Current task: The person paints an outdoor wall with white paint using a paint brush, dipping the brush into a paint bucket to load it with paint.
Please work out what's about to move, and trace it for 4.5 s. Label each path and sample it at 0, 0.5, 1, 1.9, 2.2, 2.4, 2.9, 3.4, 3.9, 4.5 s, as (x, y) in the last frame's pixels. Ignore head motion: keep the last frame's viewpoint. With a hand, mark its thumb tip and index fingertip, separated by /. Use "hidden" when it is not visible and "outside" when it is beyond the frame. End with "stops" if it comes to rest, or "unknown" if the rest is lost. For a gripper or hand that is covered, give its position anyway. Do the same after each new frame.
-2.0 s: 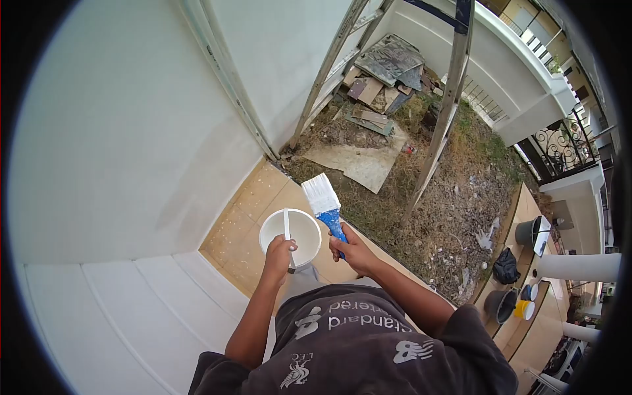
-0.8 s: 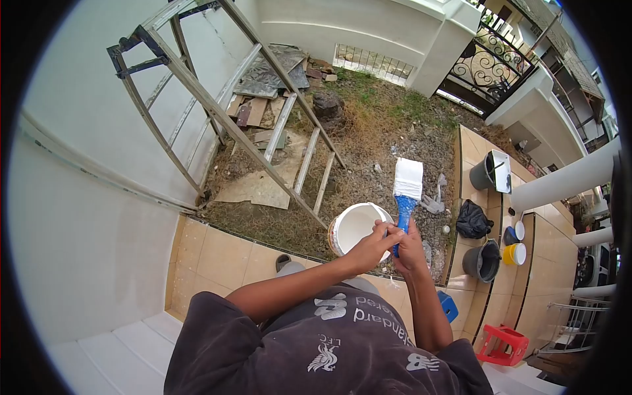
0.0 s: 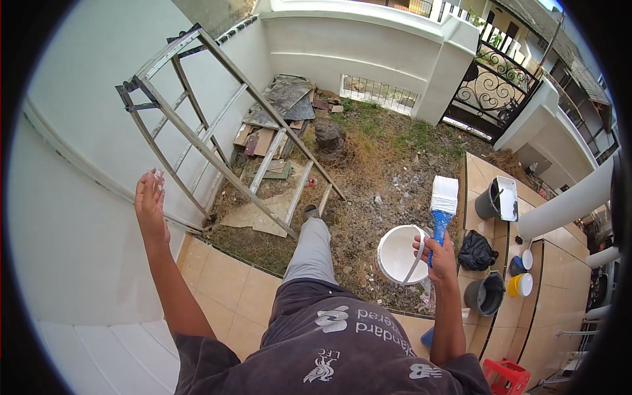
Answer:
white paint bucket: (405, 255) (383, 166) (271, 15) outside outside outside outside (144, 8) (136, 27) (139, 33)
blue-handled paint brush: (441, 212) (401, 87) outside outside outside outside outside outside outside outside
left hand: (145, 177)/(151, 168) (116, 51)/(112, 63) (134, 72)/(131, 75) (133, 72)/(130, 75) (134, 72)/(130, 74) (134, 71)/(130, 74) (133, 72)/(130, 75) (129, 78)/(129, 76) (128, 79)/(127, 78) (133, 46)/(135, 49)
right hand: (427, 239)/(431, 227) (395, 111)/(398, 105) outside outside outside outside outside outside outside outside

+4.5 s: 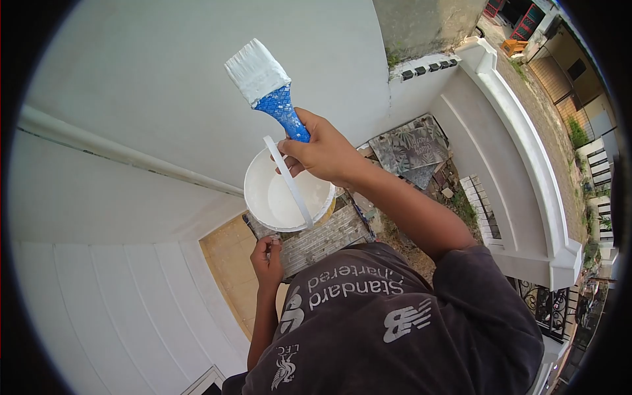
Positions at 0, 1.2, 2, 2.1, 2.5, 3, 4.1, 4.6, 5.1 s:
blue-handled paint brush: (273, 97) (362, 169) (366, 145) (363, 142) (327, 119) (250, 139) (263, 137) (275, 138) (273, 134)
left hand: (277, 242)/(279, 239) (367, 229)/(345, 197) (332, 292)/(346, 264) (333, 278)/(335, 247) (214, 232)/(211, 216) (252, 210)/(252, 210) stops
right hand: (282, 143)/(279, 131) (352, 194)/(352, 193) (367, 170)/(364, 174) (362, 166)/(360, 170) (324, 169)/(331, 165) (252, 205)/(269, 190) (278, 181)/(281, 181) stops

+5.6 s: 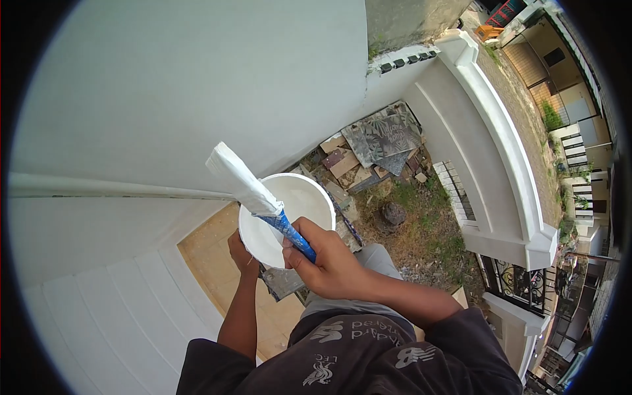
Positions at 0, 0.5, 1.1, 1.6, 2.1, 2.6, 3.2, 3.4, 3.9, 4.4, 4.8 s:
white paint bucket: (286, 219) (286, 223) (284, 224) (285, 221) (284, 221) (286, 217) (293, 217) (292, 220) (294, 222) (297, 216) (299, 215)
blue-handled paint brush: (267, 207) (286, 196) (281, 194) (274, 191) (240, 203) (251, 210) (287, 233) (281, 224) (281, 240) (262, 239) (260, 234)
left hand: (256, 237)/(244, 230) (243, 231)/(240, 229) (242, 233)/(238, 230) (243, 253)/(236, 238) (221, 293)/(229, 287) (269, 238)/(286, 230) (237, 252)/(242, 258) (243, 257)/(250, 258) (239, 255)/(246, 257) stops
right hand: (290, 252)/(293, 247) (296, 243)/(303, 239) (284, 236)/(296, 241) (291, 230)/(302, 232) (266, 243)/(270, 243) (275, 246)/(275, 249) (328, 226)/(314, 214) (298, 221)/(290, 217) (291, 236)/(288, 226) (276, 241)/(274, 233) (269, 234)/(270, 225)

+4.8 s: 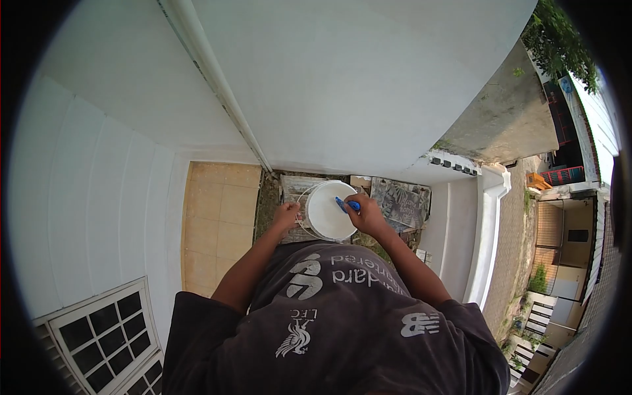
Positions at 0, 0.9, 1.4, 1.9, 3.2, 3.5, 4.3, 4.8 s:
blue-handled paint brush: (342, 203) (363, 208) (377, 215) (385, 211) (355, 208) (342, 207) (373, 214) (385, 217)
right hand: (347, 206)/(348, 203) (377, 197)/(376, 200) (394, 210)/(393, 211) (406, 205)/(405, 206) (371, 203)/(368, 202) (346, 207)/(346, 204) (396, 204)/(392, 208) (406, 204)/(403, 209)

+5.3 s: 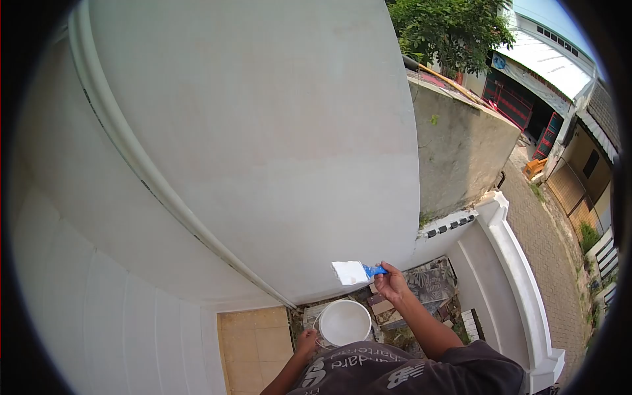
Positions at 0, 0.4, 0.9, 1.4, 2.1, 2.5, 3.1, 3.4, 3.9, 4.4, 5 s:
blue-handled paint brush: (364, 272) (380, 112) (322, 151) (404, 146) (428, 155) (414, 164) (370, 171) (431, 152) (340, 163) (399, 132) (410, 121)
right hand: (384, 260)/(380, 264) (408, 133)/(404, 131) (340, 169)/(340, 161) (401, 161)/(404, 156) (426, 168)/(428, 165) (423, 176)/(423, 172) (380, 185)/(380, 179) (432, 162)/(433, 159) (355, 175)/(354, 169) (394, 145)/(397, 140) (415, 135)/(415, 132)

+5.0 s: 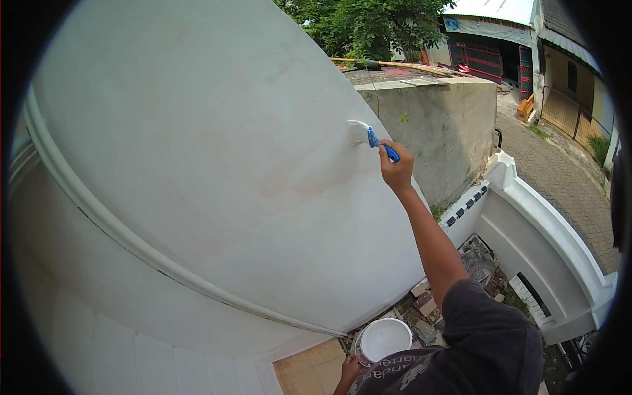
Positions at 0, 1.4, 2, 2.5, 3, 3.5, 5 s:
blue-handled paint brush: (372, 137) (270, 190) (316, 158) (396, 135) (292, 222) (406, 163) (395, 326)
right hand: (382, 149)/(381, 145) (292, 196)/(288, 191) (325, 172)/(324, 166) (399, 146)/(399, 142) (308, 229)/(306, 224) (404, 174)/(405, 169) (399, 313)/(401, 315)

